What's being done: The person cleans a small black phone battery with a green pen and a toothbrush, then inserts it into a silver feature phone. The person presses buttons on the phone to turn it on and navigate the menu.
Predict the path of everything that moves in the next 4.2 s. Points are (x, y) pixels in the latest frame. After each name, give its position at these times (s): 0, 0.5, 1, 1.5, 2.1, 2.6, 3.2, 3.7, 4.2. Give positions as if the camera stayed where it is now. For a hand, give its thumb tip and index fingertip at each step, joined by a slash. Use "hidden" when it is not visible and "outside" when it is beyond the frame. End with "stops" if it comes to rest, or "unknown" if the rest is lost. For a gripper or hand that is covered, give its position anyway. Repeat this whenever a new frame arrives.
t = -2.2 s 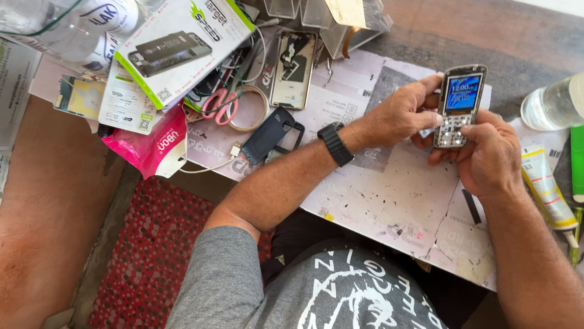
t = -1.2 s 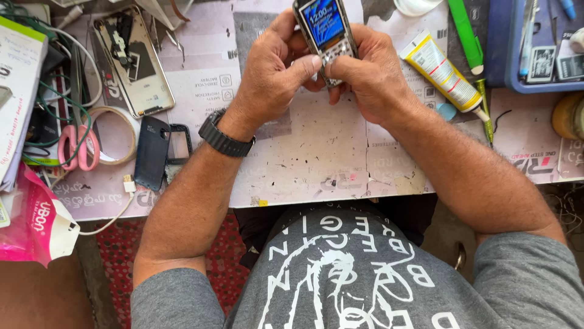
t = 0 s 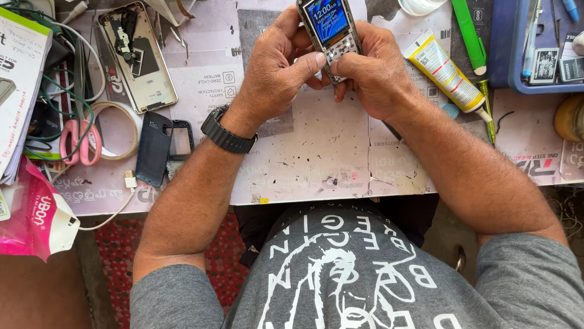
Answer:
silver feature phone: (332, 36) (332, 24) (326, 34) (327, 39) (323, 36) (319, 34) (326, 40) (328, 38) (331, 43)
left hand: (320, 57)/(324, 15) (321, 53)/(325, 11) (312, 55)/(317, 8) (310, 58)/outside (313, 54)/outside (310, 52)/(310, 16) (313, 54)/(315, 11) (314, 53)/(316, 9) (318, 55)/(316, 14)
right hand: (336, 66)/(323, 50) (330, 55)/(323, 48) (351, 54)/(319, 45) (350, 55)/(320, 49) (346, 58)/(318, 49) (339, 65)/(315, 55) (349, 65)/(323, 55) (351, 61)/(322, 52) (350, 59)/(318, 46)

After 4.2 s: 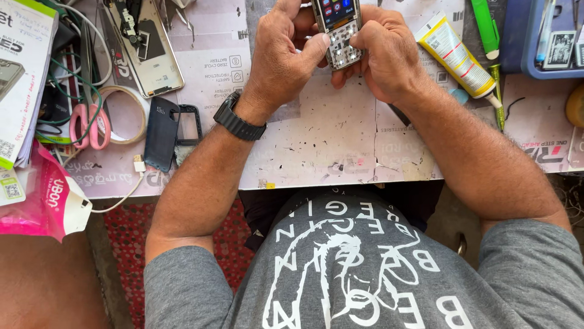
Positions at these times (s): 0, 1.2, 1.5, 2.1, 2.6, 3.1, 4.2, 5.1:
silver feature phone: (338, 22) (340, 10) (334, 13) stops

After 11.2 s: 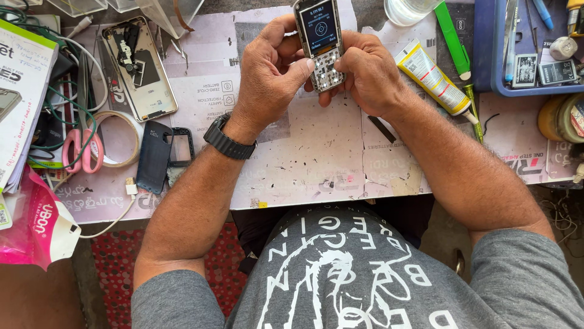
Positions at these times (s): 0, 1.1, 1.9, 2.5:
silver feature phone: (320, 43) (317, 26) (288, 32) (298, 39)
left hand: (308, 61)/(309, 23) (317, 42)/(290, 5) (271, 26)/(288, 21) (288, 39)/(297, 30)
right hand: (341, 65)/(309, 53) (317, 72)/(304, 43) (312, 94)/(314, 37) (310, 94)/(310, 41)

